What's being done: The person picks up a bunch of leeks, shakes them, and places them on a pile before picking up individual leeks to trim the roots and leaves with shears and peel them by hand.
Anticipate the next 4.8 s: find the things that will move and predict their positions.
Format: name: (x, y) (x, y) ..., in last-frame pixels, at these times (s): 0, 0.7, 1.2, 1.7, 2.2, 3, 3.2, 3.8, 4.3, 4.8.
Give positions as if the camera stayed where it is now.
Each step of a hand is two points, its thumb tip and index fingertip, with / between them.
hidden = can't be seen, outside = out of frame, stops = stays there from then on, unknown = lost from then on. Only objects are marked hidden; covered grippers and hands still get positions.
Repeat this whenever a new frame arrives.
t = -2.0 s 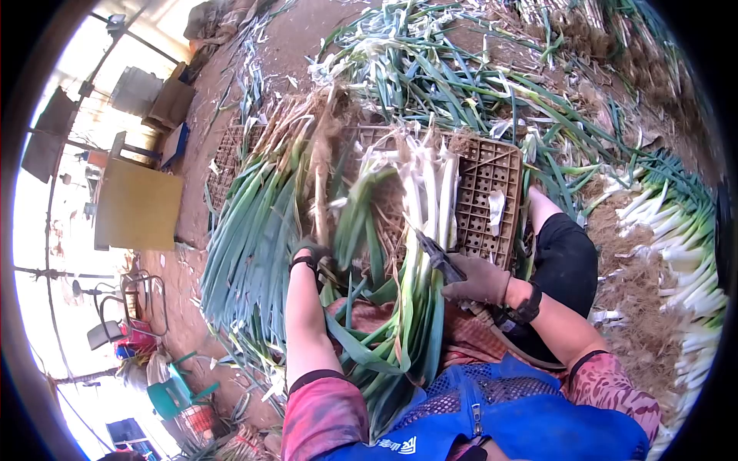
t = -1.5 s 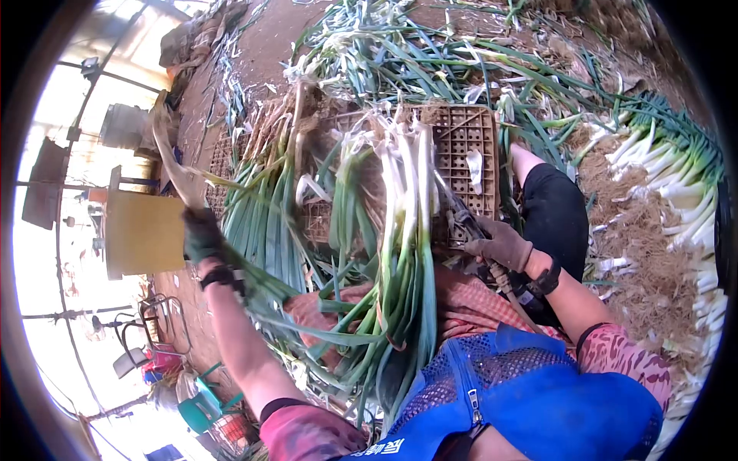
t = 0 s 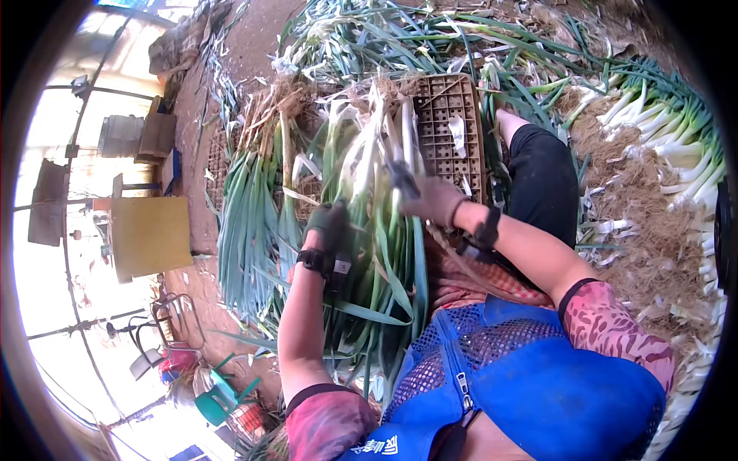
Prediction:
black air gun with hose: (404, 182) (407, 146) (406, 141) (409, 143) (412, 222) (430, 169) stops
single long leek: (346, 202) (365, 187) (362, 186) (355, 195) (354, 200) hidden hidden hidden hidden hidden
bunch of peeled white leeks: (392, 207) (392, 207) (392, 207) (392, 207) (392, 207) (379, 220) (382, 218) (390, 218) stops
left hand: (344, 199)/(343, 217) (380, 198)/(364, 188) (376, 195)/(370, 197) (351, 213)/(355, 211) (349, 215)/(353, 215) (378, 227)/(380, 221) (378, 225)/(379, 218) (378, 224)/(383, 219) stops
right hand: (403, 208)/(415, 198) (401, 169)/(411, 165) (404, 167)/(418, 165) (409, 169)/(421, 168) (425, 257)/(433, 235) (381, 193)/(385, 201) (387, 195)/(389, 199) (392, 199)/(398, 201) (389, 201)/(395, 203) (397, 209)/(396, 207)

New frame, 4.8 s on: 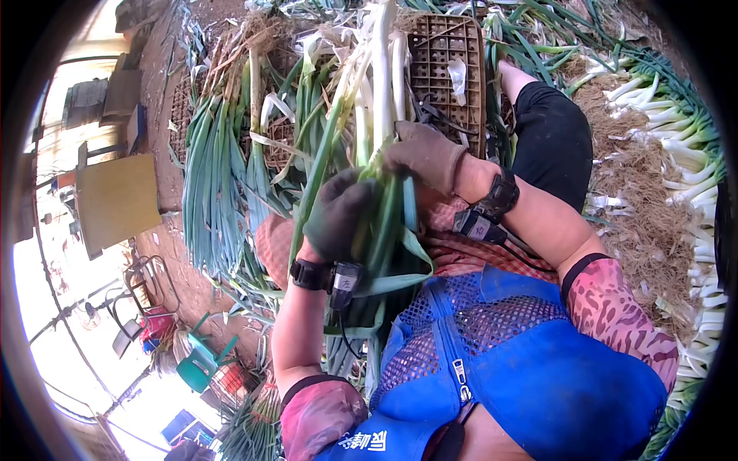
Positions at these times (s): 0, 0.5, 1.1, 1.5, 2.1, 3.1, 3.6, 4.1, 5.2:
bunch of peeled white leeks: (378, 171) (376, 168) (386, 174) (381, 174) (378, 174) (378, 174) (380, 165) (382, 170) (386, 137)
yellow-green leaf piece: hidden (355, 211) (376, 220) (445, 114) (481, 61) hidden hidden hidden hidden
long green leek stalk with leaves: hidden hidden hidden hidden hidden (377, 165) (377, 122) (621, 80) hidden
left hand: (368, 182)/(374, 173) (355, 177)/(373, 177) (370, 171)/(384, 172) (370, 168)/(381, 165) (350, 177)/(359, 174) (376, 172)/(377, 151) (370, 158)/(378, 153) (278, 166)/(293, 158) (391, 131)/(385, 131)
right hand: (389, 160)/(388, 157) (384, 164)/(383, 165) (399, 184)/(383, 164) (417, 134)/(413, 128) (516, 54)/(504, 54) (391, 141)/(388, 147) (388, 113)/(386, 118) unknown

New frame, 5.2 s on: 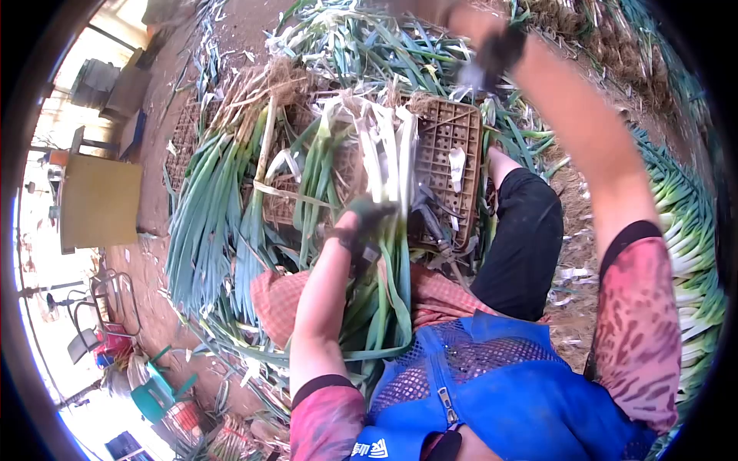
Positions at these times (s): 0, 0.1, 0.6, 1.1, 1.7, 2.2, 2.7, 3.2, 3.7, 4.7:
bunch of peeled white leeks: (390, 213) (388, 213) (387, 223) (400, 240) (371, 247) (373, 267) (393, 294) (357, 335) (387, 333) (390, 313)
handful of leek peelings: hidden hidden hidden hidden hidden hidden (395, 228) (469, 152) (408, 243) (429, 138)
left hand: (393, 207)/(385, 206) (390, 207)/(385, 205) (367, 222)/(365, 216) (373, 224)/(374, 222) (364, 214)/(363, 219) (364, 229)/(363, 225) (374, 243)/(380, 222) (342, 320)/(339, 285) (369, 332)/(364, 291) (394, 331)/(385, 311)
right hand: (364, 8)/(364, 2) (396, 150)/(405, 152) (393, 208)/(393, 208) (416, 206)/(410, 209) (381, 246)/(382, 227) (392, 213)/(375, 209) (366, 287)/(361, 281) (489, 104)/(480, 82) (390, 227)/(376, 193) (443, 137)/(431, 129)

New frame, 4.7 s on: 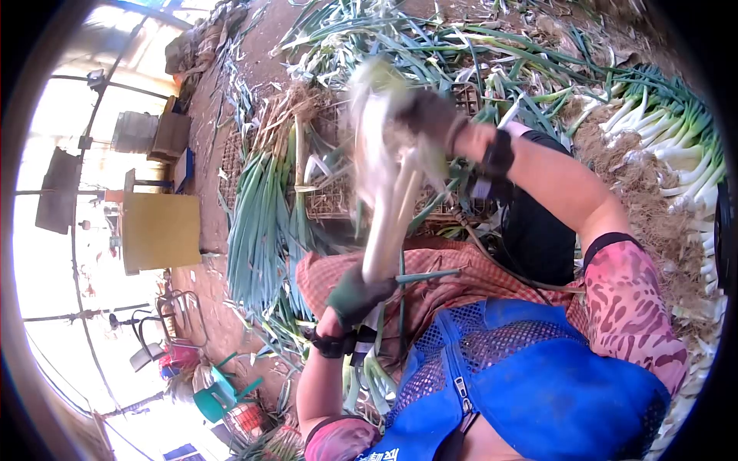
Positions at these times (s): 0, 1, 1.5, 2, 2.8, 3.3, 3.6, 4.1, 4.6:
bunch of peeled white leeks: (378, 259) (369, 267) (356, 285) (361, 277) (386, 265) (385, 265) (377, 259) (384, 259) (381, 266)
handful of leek peelings: (386, 109) (425, 77) (438, 74) (404, 133) (371, 145) (375, 121) (369, 108) (375, 153) (366, 151)
left hand: (395, 284)/(391, 269) (386, 294)/(384, 279) (367, 316)/(376, 294) (366, 309)/(380, 284) (403, 296)/(398, 281) (400, 294)/(397, 282) (391, 277)/(388, 267) (398, 285)/(396, 274) (397, 293)/(394, 282)
right hand: (395, 105)/(389, 102) (406, 108)/(413, 107) (422, 85)/(428, 86) (383, 149)/(379, 156) (384, 183)/(376, 164) (381, 150)/(371, 144) (390, 134)/(381, 129) (375, 189)/(391, 187) (391, 168)/(383, 159)

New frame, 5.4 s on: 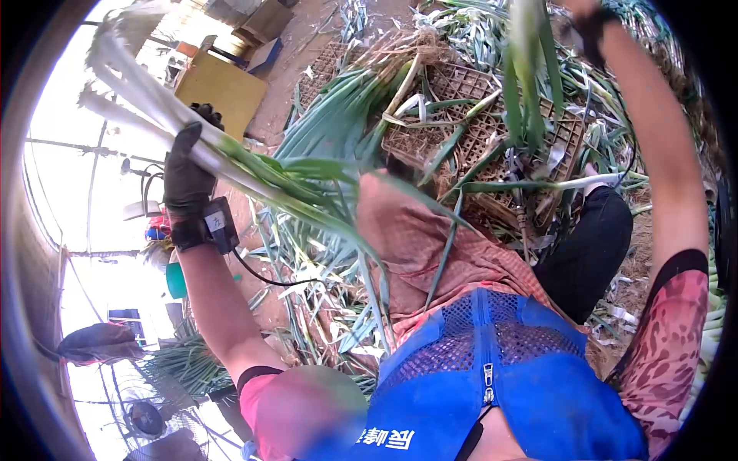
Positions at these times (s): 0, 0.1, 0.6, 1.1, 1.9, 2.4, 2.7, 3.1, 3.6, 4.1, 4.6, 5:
bunch of peeled white leeks: (208, 150) (192, 147) (386, 76) (717, 207) hidden hidden hidden hidden hidden hidden hidden hidden
bunch of unpeeled leeks: (340, 113) (340, 113) (340, 113) (340, 113) (340, 113) (340, 113) (340, 113) (340, 113) (340, 113) (340, 113) (340, 113) (351, 98)
pair of unpeeled leeks: (387, 115) (387, 115) (387, 115) (387, 115) (387, 115) (387, 115) (387, 115) (387, 115) (383, 114) (384, 109) (419, 114) (433, 95)
handful of leek peelings: (528, 58) (501, 35) hidden hidden hidden hidden hidden hidden hidden hidden hidden hidden
left hand: (195, 127)/(206, 110) (175, 128)/(184, 109) (395, 90)/(401, 74) (631, 155)/(653, 92) (539, 220)/(536, 210) (541, 233)/(529, 224) (472, 136)/(469, 132) (344, 146)/(339, 142) (367, 151)/(361, 139) (373, 143)/(367, 136) (404, 133)/(404, 130) (321, 83)/(316, 84)
right hand: (454, 85)/(432, 49) (442, 42)/(411, 3) (462, 41)/(393, 24) unknown

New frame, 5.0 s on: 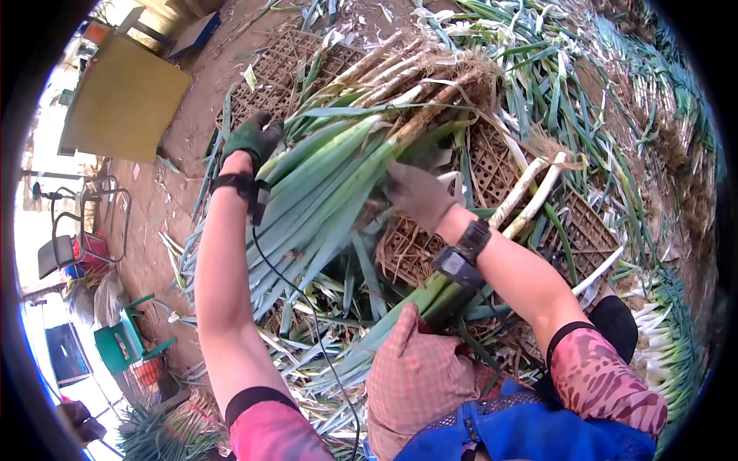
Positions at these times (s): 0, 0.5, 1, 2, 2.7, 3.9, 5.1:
black air gun with hose: hidden hidden hidden hidden hidden (629, 363) (580, 348)
bunch of unpeeled leeks: (329, 156) (348, 154) (416, 223) (466, 244) stops
brown plastic crate: (507, 213) (507, 213) (507, 213) (537, 303) (547, 289) (599, 306) (599, 306)
left hand: (277, 123)/(266, 119) (315, 136)/(296, 148) (379, 228)/(374, 223) (344, 224)/(335, 216) (349, 224)/(342, 221) (508, 310)/(501, 297) (556, 442)/(555, 441)
right hand: (389, 174)/(379, 172) (393, 151)/(379, 154) (479, 207)/(455, 201) (573, 336)/(571, 345) (539, 364)/(546, 345) (605, 397)/(596, 396) (563, 369)/(572, 343)

